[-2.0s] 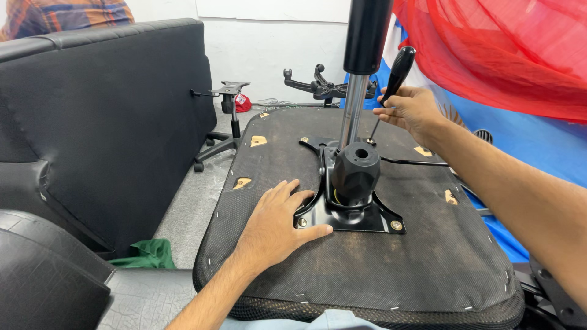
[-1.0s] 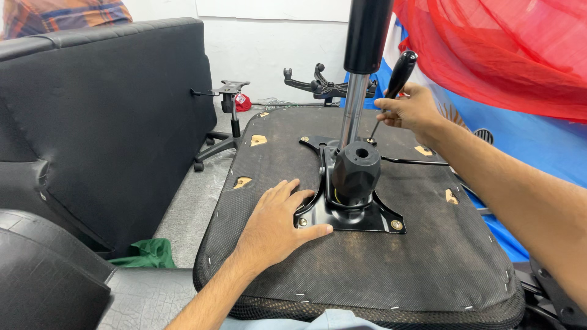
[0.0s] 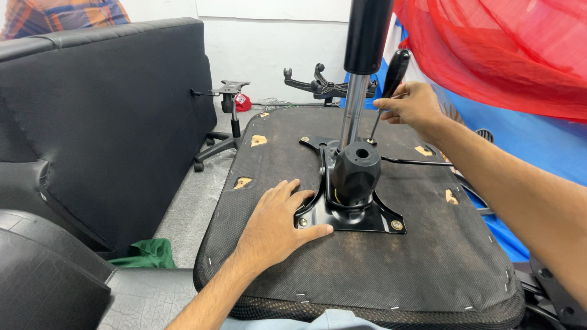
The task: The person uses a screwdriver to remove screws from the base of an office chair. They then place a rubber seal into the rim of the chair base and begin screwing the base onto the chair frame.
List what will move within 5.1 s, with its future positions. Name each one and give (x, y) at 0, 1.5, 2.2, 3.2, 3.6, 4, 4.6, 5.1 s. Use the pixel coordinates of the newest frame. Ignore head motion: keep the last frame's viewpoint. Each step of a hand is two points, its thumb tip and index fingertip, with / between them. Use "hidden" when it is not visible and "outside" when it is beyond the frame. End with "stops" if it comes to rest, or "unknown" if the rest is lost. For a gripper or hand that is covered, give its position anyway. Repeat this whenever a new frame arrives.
black-handled screwdriver: (388, 91) (388, 90) (389, 90) (415, 90) (483, 113) (466, 173) (488, 160) (454, 160)
left hand: (330, 231)/(308, 195) (330, 232)/(308, 194) (330, 231)/(308, 194) (316, 213)/(308, 193) (305, 198)/(304, 191) (321, 223)/(305, 193) (315, 218)/(306, 195) (316, 223)/(306, 195)
right hand: (378, 103)/(388, 101) (380, 105)/(384, 98) (383, 105)/(381, 97) (400, 103)/(402, 95) (449, 113)/(452, 117) (457, 161)/(450, 171) (472, 158)/(468, 160) (432, 168)/(436, 170)

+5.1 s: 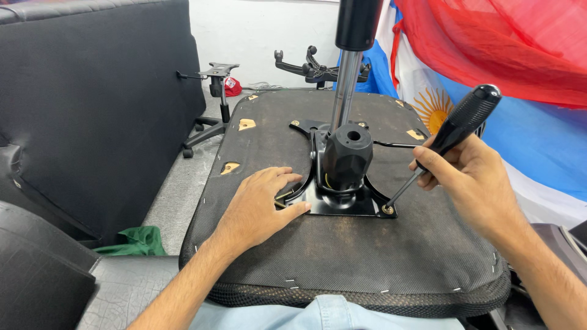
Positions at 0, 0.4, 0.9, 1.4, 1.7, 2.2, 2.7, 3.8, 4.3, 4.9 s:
black-handled screwdriver: (444, 143) (439, 143) (427, 142) (424, 144) (422, 143) (424, 144) (421, 143) (323, 140) (303, 141) (303, 141)
left hand: (305, 208)/(296, 180) (304, 207)/(295, 183) (305, 208)/(295, 184) (315, 222)/(298, 181) (312, 219)/(298, 180) (299, 218)/(300, 181) (301, 217)/(299, 183) (295, 211)/(295, 201) (292, 201)/(296, 199) (295, 200)/(297, 202)
right hand: (422, 151)/(425, 154) (417, 153)/(422, 155) (426, 158)/(410, 145) (414, 165)/(416, 156) (408, 163)/(408, 145) (419, 168)/(411, 143) (407, 166)/(413, 146) (300, 160)/(303, 161) (297, 152)/(294, 143) (297, 154)/(306, 150)

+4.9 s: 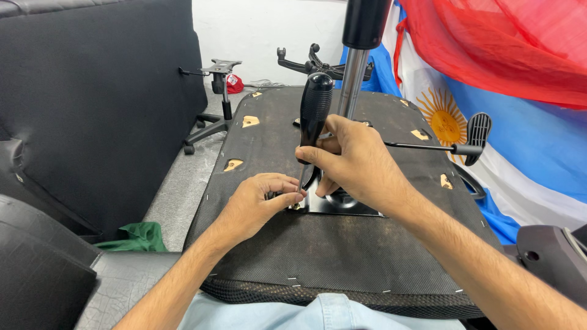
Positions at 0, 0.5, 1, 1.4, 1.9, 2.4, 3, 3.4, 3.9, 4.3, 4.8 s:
black-handled screwdriver: (309, 138) (318, 135) (432, 132) (418, 186) (409, 179) stops
handful of brass bolts: (272, 195) (272, 195) (273, 196) (273, 193) (268, 189) (263, 185) (291, 177) (272, 172) (274, 170) (278, 176) (279, 179)
left hand: (299, 197)/(301, 200) (305, 208)/(299, 172) (291, 207)/(283, 191) (294, 198)/(274, 197) (299, 174)/(276, 182) (274, 193)/(270, 174) (297, 183)/(299, 172) (284, 172)/(267, 170) (280, 166)/(267, 173) (282, 163)/(272, 176) (284, 169)/(272, 179)
right hand: (303, 151)/(312, 147) (306, 148)/(310, 143) (421, 138)/(428, 131) (406, 189)/(414, 175) (392, 178)/(405, 169) (395, 187)/(401, 162) (398, 192)/(403, 168) stops

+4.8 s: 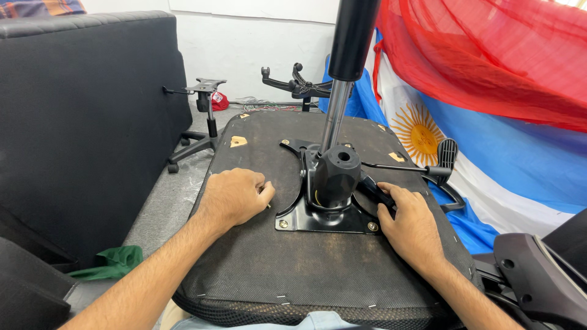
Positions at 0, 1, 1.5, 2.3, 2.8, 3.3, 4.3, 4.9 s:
black-handled screwdriver: (385, 197) (385, 197) (385, 197) (385, 197) (385, 197) (384, 198) (408, 183) (286, 191)
left hand: (269, 185)/(256, 195) (270, 183)/(255, 194) (269, 182)/(255, 197) (276, 180)/(257, 193) (269, 174)/(257, 183) (263, 167)/(254, 175) (262, 175)/(261, 173) (257, 180)/(260, 164)
right hand: (379, 208)/(380, 184) (379, 208)/(380, 185) (378, 207)/(379, 184) (381, 209)/(382, 186) (380, 208)/(381, 185) (382, 206)/(384, 180) (406, 190)/(412, 169) (287, 199)/(293, 187)

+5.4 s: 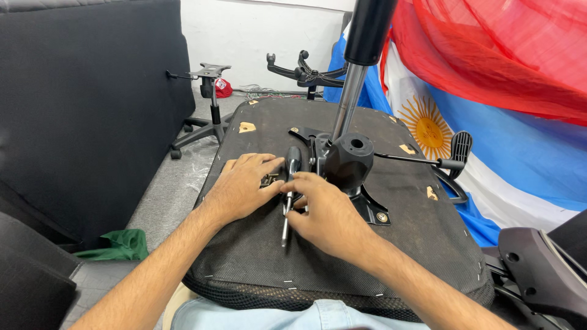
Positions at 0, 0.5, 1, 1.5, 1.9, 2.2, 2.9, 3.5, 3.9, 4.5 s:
black-handled screwdriver: (291, 183) (289, 181) (288, 177) (287, 154) (291, 149) stops
left hand: (280, 184)/(279, 160) (276, 182)/(280, 167) (277, 184)/(279, 168) (278, 184)/(276, 157) (283, 193)/(288, 159) (295, 202)/(292, 163) (291, 188)/(287, 163) (290, 175)/(278, 141) (287, 182)/(276, 154) (287, 175)/(272, 144)
right hand: (289, 217)/(285, 193) (265, 253)/(278, 199) (262, 244)/(277, 192) (283, 203)/(284, 187) (289, 213)/(290, 187) (303, 237)/(301, 199) (324, 253)/(316, 228) (357, 227)/(351, 217) (365, 216)/(369, 219) (384, 222)/(386, 215)

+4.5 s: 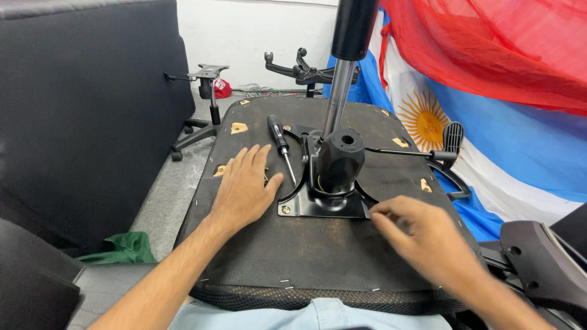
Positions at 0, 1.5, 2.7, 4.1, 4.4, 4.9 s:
black backrest frame with silver trim: (544, 264) (545, 253) (366, 193) (362, 218) (367, 217) (369, 217)
left hand: (279, 177)/(263, 146) (277, 172)/(260, 148) (194, 132)/(209, 125) (249, 144)/(236, 126) (253, 142)/(224, 131) (269, 168)/(226, 131)
right hand: (374, 221)/(378, 214) (541, 265)/(515, 246) (267, 225)/(311, 190) (388, 192)/(386, 184) (438, 177)/(446, 151) (448, 170)/(450, 150)

